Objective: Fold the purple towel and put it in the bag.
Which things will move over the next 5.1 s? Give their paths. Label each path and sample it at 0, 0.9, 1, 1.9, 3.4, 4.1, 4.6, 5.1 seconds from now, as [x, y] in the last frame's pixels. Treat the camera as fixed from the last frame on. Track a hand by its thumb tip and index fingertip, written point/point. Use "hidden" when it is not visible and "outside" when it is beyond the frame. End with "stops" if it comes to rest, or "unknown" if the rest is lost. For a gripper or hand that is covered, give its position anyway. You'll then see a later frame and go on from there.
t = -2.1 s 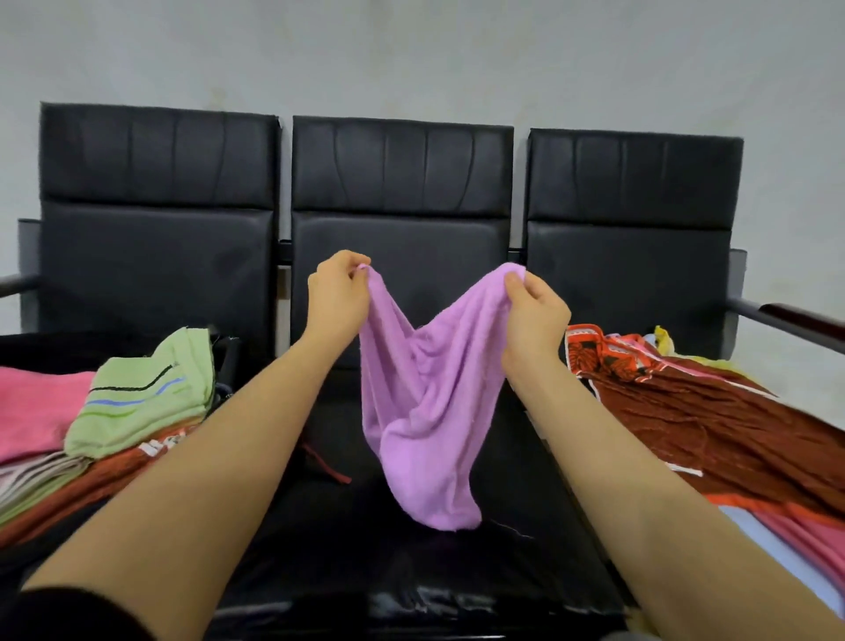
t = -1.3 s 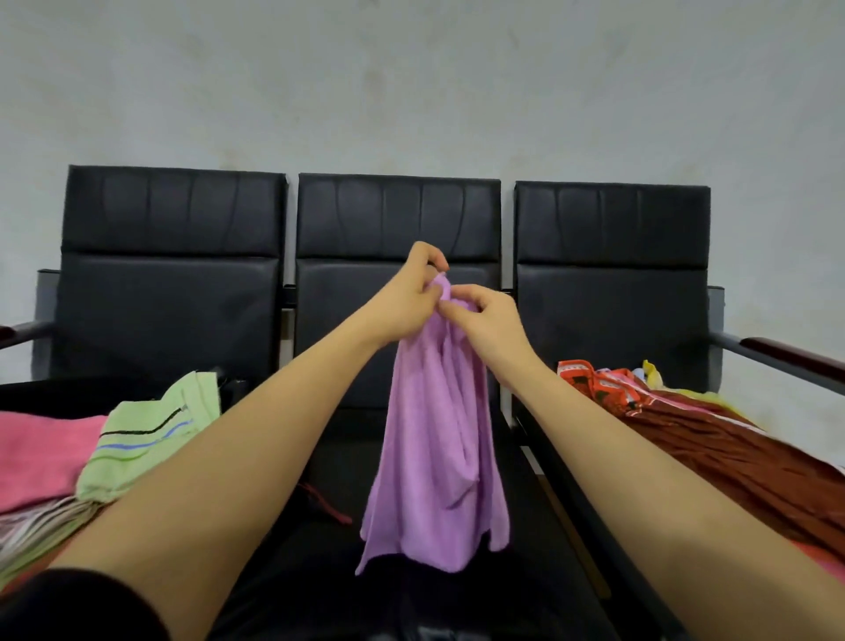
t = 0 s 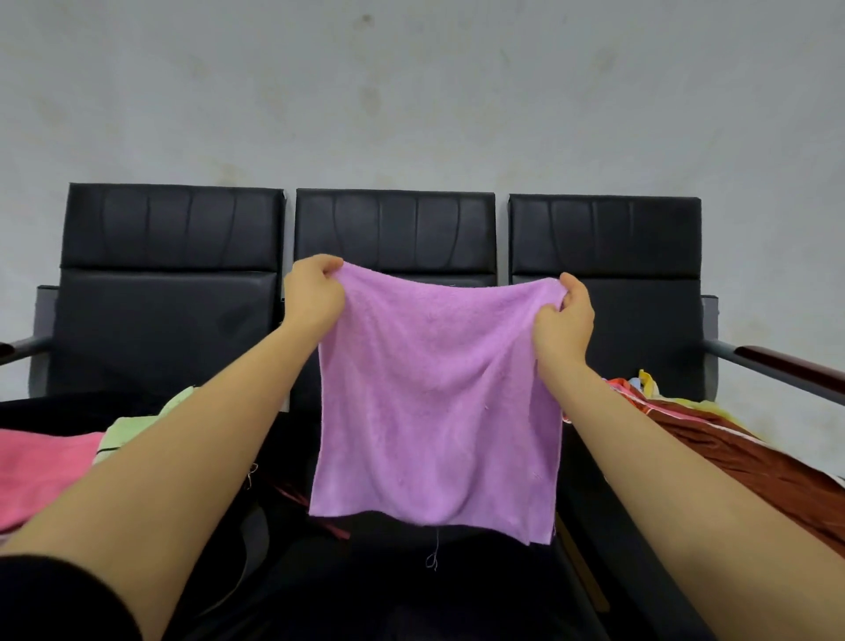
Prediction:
purple towel: [438, 403] [430, 416] [433, 414] [418, 415] [413, 345] [419, 494] [419, 512] [412, 512]
left hand: [318, 286]/[336, 259] [313, 281]/[331, 263] [310, 288]/[316, 273] [276, 294]/[291, 291] [316, 304]/[320, 288] [300, 441]/[313, 455] [323, 469]/[323, 472] [331, 463]/[326, 446]
right hand: [552, 311]/[565, 275] [570, 292]/[570, 262] [573, 290]/[574, 262] [560, 295]/[551, 295] [510, 316]/[496, 303] [523, 430]/[510, 439] [501, 453]/[501, 462] [481, 439]/[486, 434]

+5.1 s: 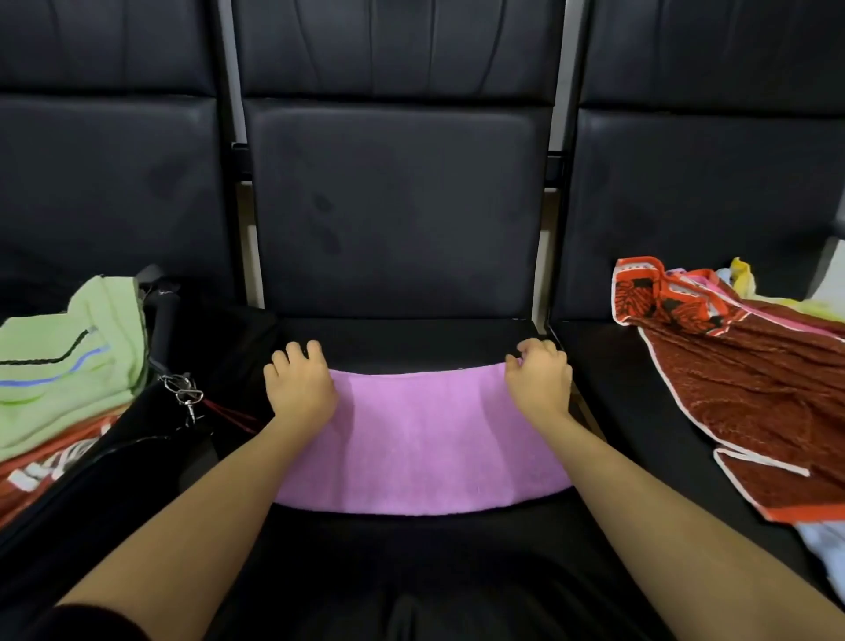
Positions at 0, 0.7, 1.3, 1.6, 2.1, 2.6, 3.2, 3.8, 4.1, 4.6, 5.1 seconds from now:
purple towel: [422, 441] [444, 465] [448, 471] [417, 478] [440, 482] [463, 479] [448, 476] [432, 494] [380, 479] [77, 437] outside
left hand: [315, 379]/[308, 356] [370, 461]/[347, 442] [339, 450]/[343, 428] [318, 424]/[332, 393] [409, 407]/[423, 371] [420, 444]/[425, 440] [394, 455]/[389, 411] [385, 457]/[378, 424] [311, 430]/[322, 390] outside/[24, 336] outside
right hand: [516, 353]/[523, 345] [484, 434]/[470, 425] [452, 470]/[460, 421] [395, 479]/[410, 431] [493, 439]/[484, 429] [490, 446]/[505, 424] [496, 439]/[523, 426] [468, 445]/[485, 428] [425, 420]/[440, 410] [167, 340]/[198, 319] [43, 418]/[76, 377]

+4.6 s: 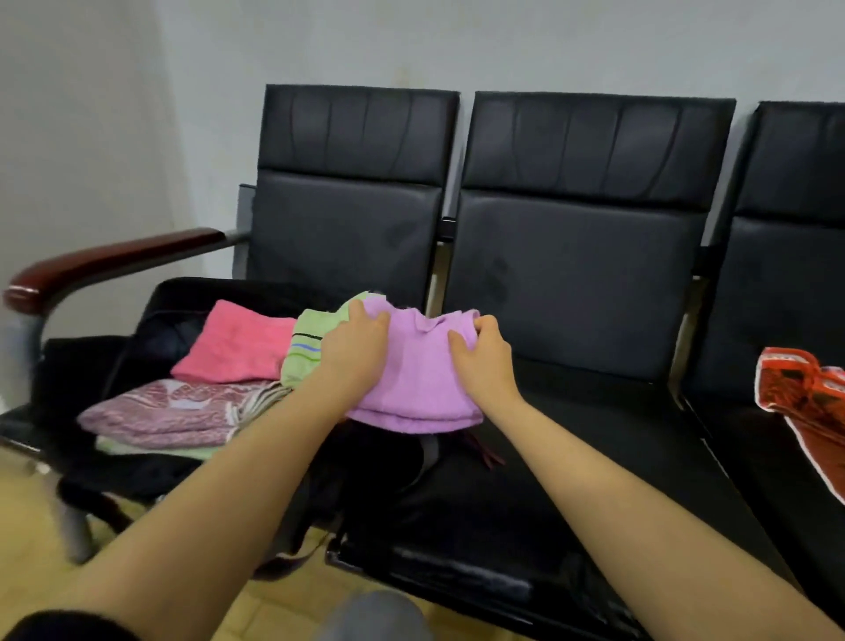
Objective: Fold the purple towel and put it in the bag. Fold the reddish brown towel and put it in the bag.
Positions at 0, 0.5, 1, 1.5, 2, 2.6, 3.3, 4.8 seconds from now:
purple towel: [416, 370] [312, 404] [320, 418] [324, 408] stops
reddish brown towel: [812, 416] [812, 416] [812, 416] [812, 416] [812, 416] [812, 416] outside [712, 484]
left hand: [369, 332]/[374, 315] [282, 382]/[286, 375] [302, 395]/[304, 393] [345, 358]/[347, 366] [643, 409]/[641, 399] outside outside [576, 453]/[572, 428]
right hand: [456, 329]/[465, 322] [363, 364]/[375, 346] [352, 388]/[343, 366] [411, 364]/[411, 356] [707, 419]/[700, 411] outside outside [653, 462]/[681, 460]

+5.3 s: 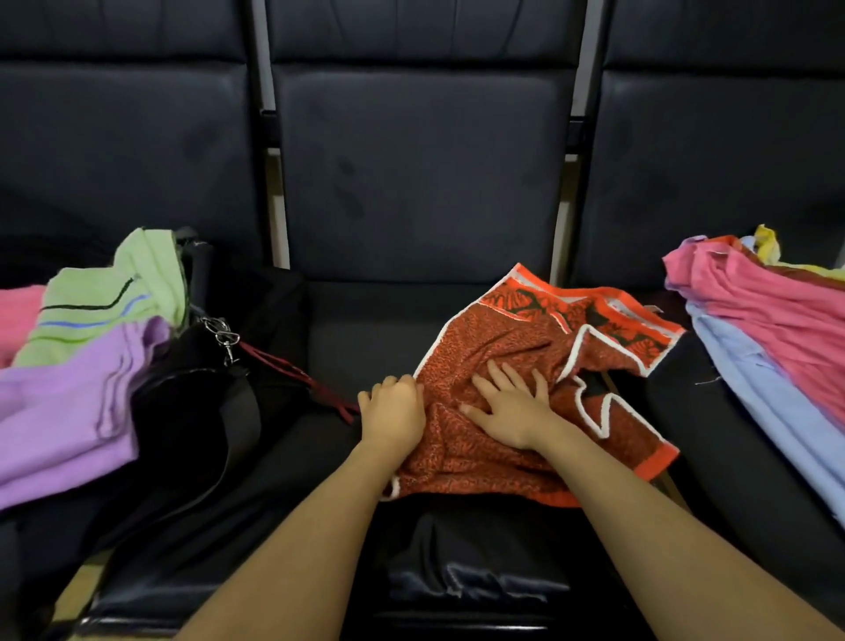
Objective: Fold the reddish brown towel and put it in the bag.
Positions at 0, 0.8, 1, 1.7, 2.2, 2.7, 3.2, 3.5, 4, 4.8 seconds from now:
reddish brown towel: [522, 394] [512, 391] [503, 391] [503, 391] [468, 395] [469, 393] [454, 408] [440, 386] [465, 280] [480, 276]
left hand: [415, 381]/[409, 390] [413, 367]/[431, 336] [425, 370]/[450, 360] [467, 335]/[467, 328] [424, 319]/[426, 329] [416, 327]/[414, 330] [348, 295]/[370, 284] [331, 215]/[364, 199] outside [294, 25]/outside
right hand: [460, 400]/[470, 371] [537, 376]/[540, 365] [519, 382]/[524, 362] [487, 335]/[480, 298] [472, 321]/[478, 361] [511, 313]/[505, 324] [535, 286]/[534, 289] [573, 220]/[574, 225] outside [737, 85]/[749, 26]

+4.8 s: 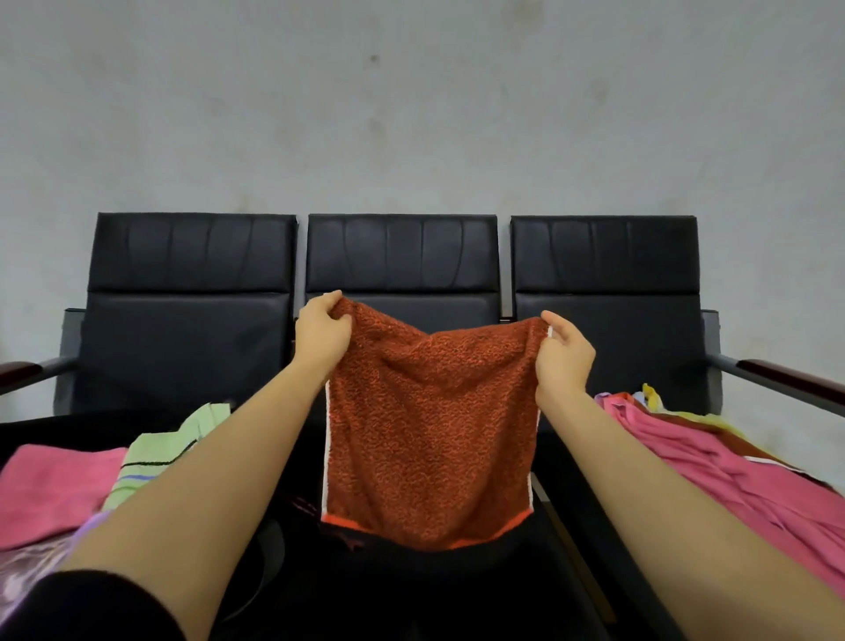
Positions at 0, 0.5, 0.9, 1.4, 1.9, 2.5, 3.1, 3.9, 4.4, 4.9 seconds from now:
reddish brown towel: [430, 430] [432, 412] [425, 427] [424, 424] [427, 428] [432, 449] [429, 395] [429, 514] stops
left hand: [345, 319]/[340, 294] [313, 299]/[312, 282] [309, 316]/[322, 311] [298, 320]/[305, 320] [294, 328]/[306, 330] [336, 365]/[340, 344] [336, 403]/[347, 391] [331, 472]/[327, 475] [335, 494]/[335, 470] [341, 521]/[335, 500]
right hand: [541, 337]/[540, 314] [553, 310]/[556, 284] [556, 324]/[556, 305] [551, 327]/[549, 319] [547, 332]/[542, 329] [523, 350]/[508, 348] [523, 388]/[510, 378] [511, 453]/[508, 460] [494, 450]/[501, 458] [440, 484]/[440, 463]

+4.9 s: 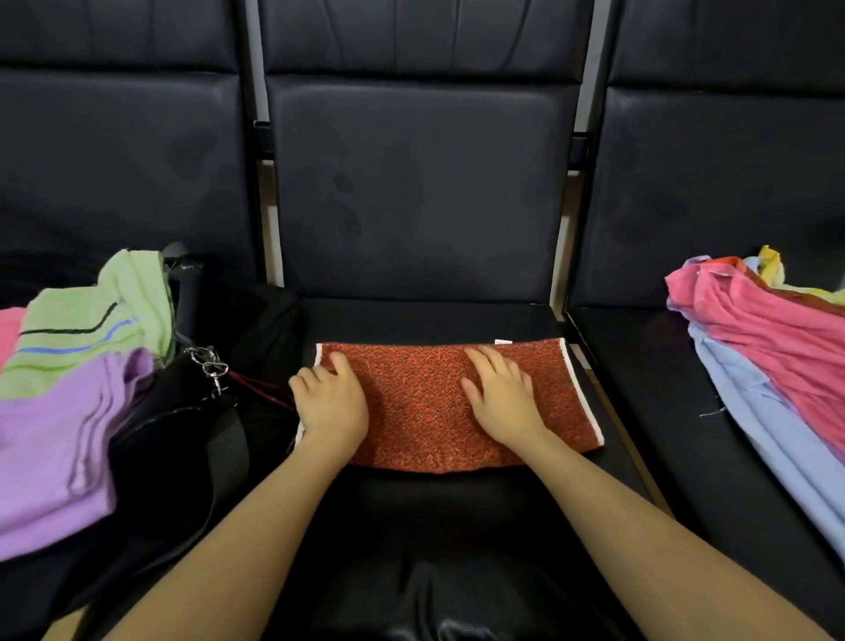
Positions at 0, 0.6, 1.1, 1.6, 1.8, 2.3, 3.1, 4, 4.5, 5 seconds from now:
reddish brown towel: [442, 404] [463, 426] [428, 441] [463, 431] [465, 430] [468, 432] [486, 442] [373, 366] [137, 297] [94, 306]
left hand: [334, 412]/[325, 385] [351, 430]/[351, 404] [371, 365]/[365, 337] [515, 487]/[503, 454] [485, 488]/[472, 421] [428, 489]/[462, 421] [460, 428]/[443, 398] [354, 361]/[337, 309] [108, 297]/[84, 253] [67, 315]/[40, 285]
right hand: [466, 374]/[467, 345] [478, 421]/[485, 380] [407, 437]/[417, 401] [531, 419]/[528, 448] [499, 421]/[522, 452] [524, 421]/[528, 425] [524, 408]/[562, 399] [397, 335]/[428, 336] [149, 250]/[197, 242] [115, 289]/[146, 255]

